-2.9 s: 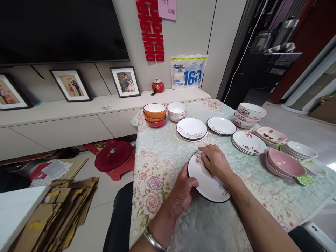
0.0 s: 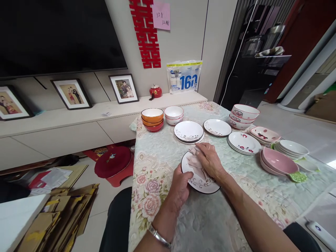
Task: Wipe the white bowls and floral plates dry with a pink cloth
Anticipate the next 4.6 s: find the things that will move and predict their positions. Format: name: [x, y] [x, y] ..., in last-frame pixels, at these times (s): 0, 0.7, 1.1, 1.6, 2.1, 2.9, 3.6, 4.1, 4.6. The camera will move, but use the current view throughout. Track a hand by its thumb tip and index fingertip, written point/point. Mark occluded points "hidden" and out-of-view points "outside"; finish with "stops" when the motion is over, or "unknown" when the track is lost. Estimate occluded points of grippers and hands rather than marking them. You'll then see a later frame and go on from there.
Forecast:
white floral plate with dark rim: [202, 171] [203, 172] [202, 173] [202, 174] [202, 174] [204, 176] [204, 177] [207, 178] [206, 179]
pink cloth: [197, 162] [190, 169] [197, 166] [198, 166] [195, 168] [201, 162] [197, 164] [201, 165] [192, 170]
left hand: [195, 176]/[193, 161] [196, 178]/[194, 163] [194, 180]/[194, 162] [194, 181]/[194, 161] [195, 182]/[195, 161] [195, 183]/[195, 162] [196, 183]/[195, 161] [197, 184]/[198, 164] [198, 185]/[197, 168]
right hand: [197, 152]/[195, 144] [192, 166]/[184, 160] [198, 158]/[192, 154] [197, 156]/[194, 154] [195, 159]/[190, 156] [200, 154]/[197, 149] [197, 155]/[192, 149] [199, 155]/[194, 151] [191, 162]/[185, 158]

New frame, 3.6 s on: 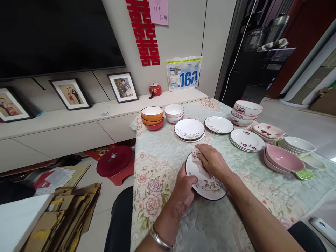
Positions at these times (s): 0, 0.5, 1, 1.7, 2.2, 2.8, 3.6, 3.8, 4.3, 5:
pink cloth: [200, 162] [203, 163] [194, 169] [198, 166] [203, 166] [202, 165] [198, 167] stops
left hand: [199, 182]/[197, 159] [200, 184]/[200, 162] [200, 184]/[199, 167] [200, 183]/[199, 163] stops
right hand: [199, 154]/[194, 148] [201, 154]/[196, 149] [193, 160]/[186, 156] [198, 157]/[191, 153] [201, 155]/[196, 150] [201, 155]/[196, 151] [197, 159]/[191, 153] stops

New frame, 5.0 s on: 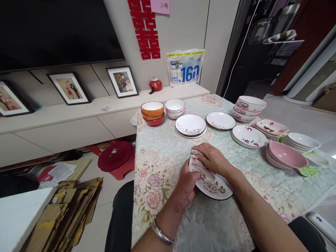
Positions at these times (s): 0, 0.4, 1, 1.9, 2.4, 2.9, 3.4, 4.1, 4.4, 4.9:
pink cloth: [198, 162] [198, 163] [199, 163] [199, 163] [198, 163] [204, 163] [208, 162] [201, 164] [202, 163] [208, 162]
right hand: [197, 155]/[192, 149] [197, 155]/[192, 149] [197, 155]/[191, 149] [198, 154]/[192, 149] [197, 155]/[191, 149] [200, 153]/[194, 148] [205, 149]/[201, 146] [196, 155]/[191, 150] [199, 153]/[194, 148] [205, 150]/[202, 146]

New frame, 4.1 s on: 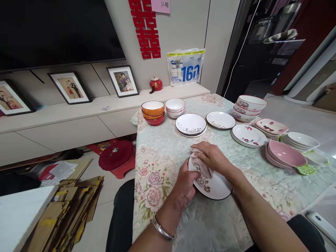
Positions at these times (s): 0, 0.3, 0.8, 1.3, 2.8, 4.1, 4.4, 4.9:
white floral plate with dark rim: [210, 176] [210, 173] [210, 172] [207, 170] [207, 171] [204, 164] stops
pink cloth: [201, 163] [202, 162] [208, 161] [207, 160] [198, 166] [193, 168] [196, 171] [196, 170]
left hand: [204, 176]/[202, 159] [203, 176]/[201, 158] [201, 173]/[199, 156] [198, 174]/[196, 155] [194, 156]/[197, 154] [184, 153]/[192, 155] stops
right hand: [196, 154]/[191, 149] [199, 152]/[194, 147] [205, 149]/[202, 145] [206, 148]/[203, 144] [196, 154]/[194, 153] [192, 158]/[186, 154] [193, 159]/[190, 157] [193, 162]/[188, 157]

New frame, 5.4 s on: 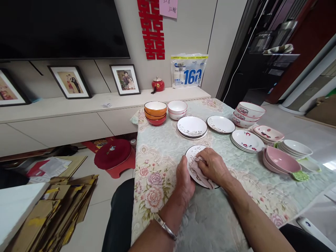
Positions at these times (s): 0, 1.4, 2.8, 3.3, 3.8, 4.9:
white floral plate with dark rim: [205, 167] [205, 167] hidden [206, 169] [208, 171] [208, 172]
pink cloth: [201, 171] [195, 163] [202, 161] [197, 165] [201, 165] [196, 168]
right hand: [201, 160]/[196, 159] [197, 152]/[195, 152] [209, 151]/[208, 151] [197, 154]/[191, 152] [202, 151]/[200, 151] [193, 156]/[189, 155]

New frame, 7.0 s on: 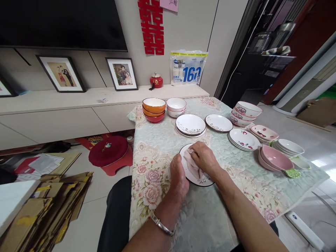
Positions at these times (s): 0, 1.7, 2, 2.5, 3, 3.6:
white floral plate with dark rim: [198, 165] [198, 164] [198, 164] [202, 152] [205, 158] [203, 164]
pink cloth: [192, 161] [191, 170] [191, 173] [222, 150] [223, 140] [186, 162]
left hand: [181, 155]/[184, 156] [182, 155]/[184, 158] [181, 154]/[184, 152] [183, 148]/[186, 147] [196, 156]/[193, 153] [198, 160]/[194, 158]
right hand: [194, 152]/[189, 152] [194, 170]/[192, 162] [196, 178]/[186, 167] [208, 154]/[209, 144] [215, 142]/[215, 138] [188, 155]/[181, 152]

